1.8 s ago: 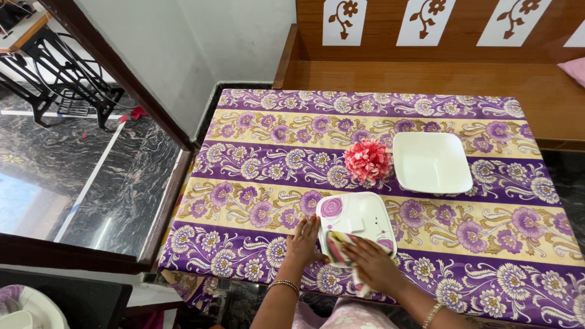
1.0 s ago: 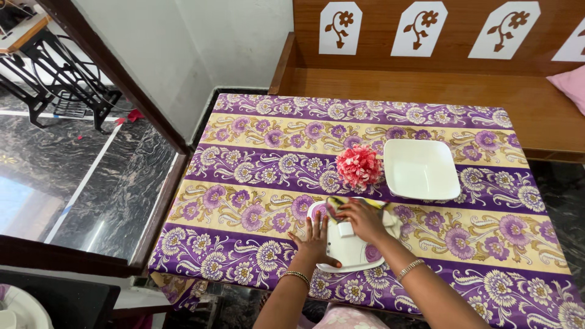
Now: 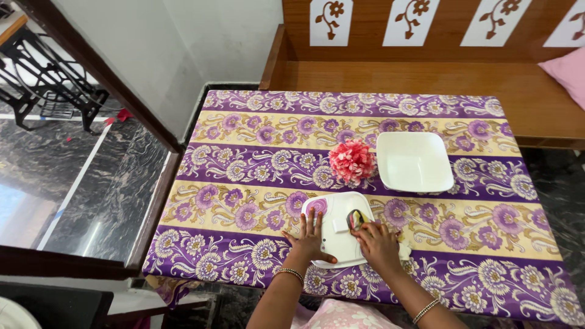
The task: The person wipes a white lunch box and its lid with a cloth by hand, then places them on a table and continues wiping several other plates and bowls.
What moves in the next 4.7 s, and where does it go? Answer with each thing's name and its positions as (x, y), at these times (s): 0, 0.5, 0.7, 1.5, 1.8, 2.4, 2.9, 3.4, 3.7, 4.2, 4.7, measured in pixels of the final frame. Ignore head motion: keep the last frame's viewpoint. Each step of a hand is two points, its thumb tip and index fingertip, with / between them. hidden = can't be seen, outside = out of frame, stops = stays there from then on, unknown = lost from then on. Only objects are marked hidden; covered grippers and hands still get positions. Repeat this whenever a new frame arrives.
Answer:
striped multicolored cloth: (371, 230) (366, 238) (356, 233) (358, 242) (366, 241) (363, 226) (368, 241) (357, 225) (352, 225) (364, 232) (365, 248)
right hand: (359, 240)/(358, 234) (343, 250)/(328, 229) (328, 253)/(326, 218) (352, 247)/(347, 235) (359, 244)/(354, 232) (352, 229)/(347, 216) (361, 248)/(354, 232) (346, 219)/(336, 214) (341, 220)/(334, 216) (357, 235)/(354, 222) (361, 252)/(353, 239)

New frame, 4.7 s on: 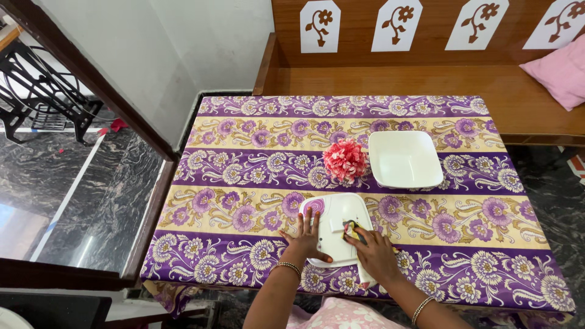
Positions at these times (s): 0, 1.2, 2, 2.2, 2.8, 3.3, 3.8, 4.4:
striped multicolored cloth: (361, 245) (350, 235) (355, 252) (366, 247) (351, 210) (376, 219) (385, 277) (331, 248)
left hand: (332, 265)/(317, 213) (333, 265)/(319, 213) (332, 265)/(317, 212) (332, 264)/(317, 212) (331, 265)/(316, 214) (332, 265)/(317, 213) (333, 266)/(319, 214) (332, 227)/(323, 207)
right hand: (358, 249)/(349, 237) (340, 234)/(334, 224) (345, 242)/(346, 235) (360, 230)/(364, 225) (323, 207)/(318, 198) (355, 207)/(361, 198) (375, 251)/(380, 242) (338, 216)/(336, 214)

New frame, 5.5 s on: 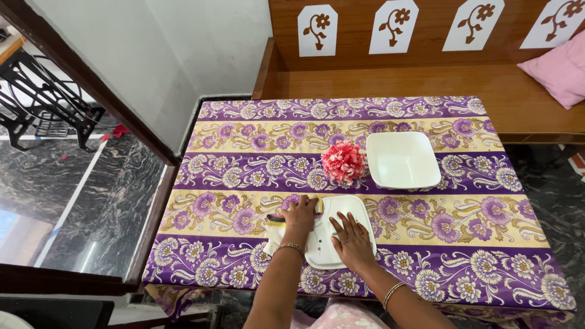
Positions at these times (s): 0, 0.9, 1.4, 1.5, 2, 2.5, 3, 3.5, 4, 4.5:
striped multicolored cloth: (283, 224) (300, 268) (270, 284) (273, 289) (334, 265) (368, 291) (327, 306) (341, 315) (353, 224) (342, 202)
left hand: (310, 218)/(315, 199) (300, 243)/(302, 225) (297, 275)/(298, 262) (300, 282)/(304, 264) (336, 248)/(338, 221) (320, 271)/(327, 219) (316, 271)/(325, 220) (317, 267)/(325, 222) (317, 271)/(325, 221) (322, 255)/(327, 221)
right hand: (333, 238)/(332, 218) (333, 240)/(332, 220) (332, 240)/(331, 219) (333, 241)/(332, 221) (334, 253)/(341, 237) (373, 264)/(382, 244) (328, 284)/(346, 271) (346, 291)/(345, 285) (350, 235)/(350, 221) (332, 208)/(328, 197)

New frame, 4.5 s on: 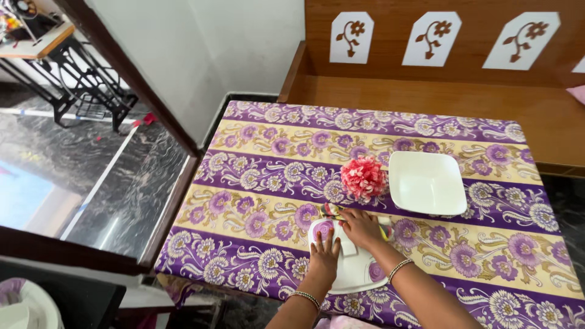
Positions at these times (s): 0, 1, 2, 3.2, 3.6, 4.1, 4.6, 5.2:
white square lid with purple swirls: (349, 254) (346, 252) (374, 246) (350, 253) stops
striped multicolored cloth: (355, 219) (383, 245) (409, 267) (375, 234) (368, 260) (379, 260) (348, 252) (357, 261)
left hand: (328, 272)/(337, 237) (332, 270)/(318, 235) (350, 252)/(348, 235) (308, 239)/(307, 233) (311, 241)/(318, 244) (312, 241)/(315, 241) (307, 240)/(316, 243) (310, 238)/(319, 244)
right hand: (343, 225)/(341, 212) (375, 254)/(383, 238) (413, 252)/(409, 249) (366, 241)/(373, 230) (346, 269)/(337, 251) (361, 259)/(346, 254) (323, 255)/(324, 235) (331, 266)/(316, 260)

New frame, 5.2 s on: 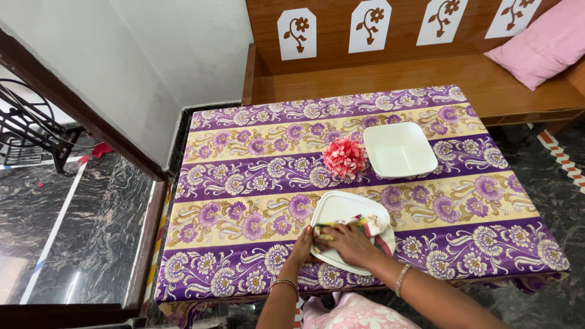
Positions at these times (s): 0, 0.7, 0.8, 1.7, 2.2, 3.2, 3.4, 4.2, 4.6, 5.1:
white square lid with purple swirls: (350, 231) (349, 232) (349, 232) (292, 219) (288, 194) (415, 157) (406, 160) (391, 157) stops
striped multicolored cloth: (360, 232) (400, 241) (401, 249) (350, 239) (332, 235) stops
left hand: (310, 226)/(318, 230) (310, 226)/(311, 228) (310, 227)/(312, 228) (262, 227)/(257, 222) (267, 226)/(253, 204) (388, 174)/(378, 167) (386, 176)/(373, 169) (372, 173)/(362, 165) stops
right hand: (338, 243)/(322, 242) (371, 235)/(372, 222) (372, 243)/(373, 230) (341, 219)/(338, 211) (335, 192)/(322, 198) (452, 149)/(444, 148) (437, 157)/(437, 156) (418, 156)/(417, 152) (417, 155)/(416, 151) (421, 155)/(420, 145)

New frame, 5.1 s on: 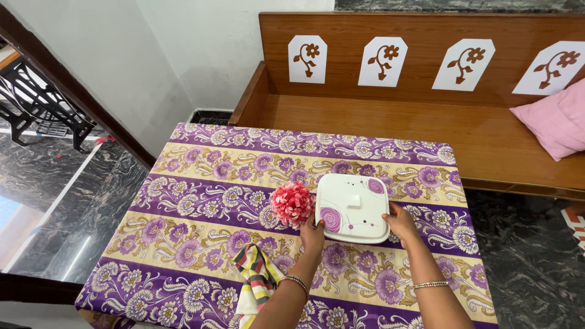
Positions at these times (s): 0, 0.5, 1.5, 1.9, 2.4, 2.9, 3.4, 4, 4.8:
striped multicolored cloth: (258, 280) (258, 280) (258, 280) (260, 287) (156, 320) (114, 304) outside outside outside
left hand: (322, 222)/(316, 214) (318, 230)/(318, 226) (255, 276)/(256, 269) (202, 312)/(207, 301) (158, 293)/(166, 281) (91, 289)/(95, 272) outside outside outside
right hand: (384, 215)/(388, 203) (390, 233)/(389, 229) (291, 270)/(287, 266) (261, 288)/(266, 262) (165, 305)/(161, 277) (126, 283)/(118, 258) outside outside outside

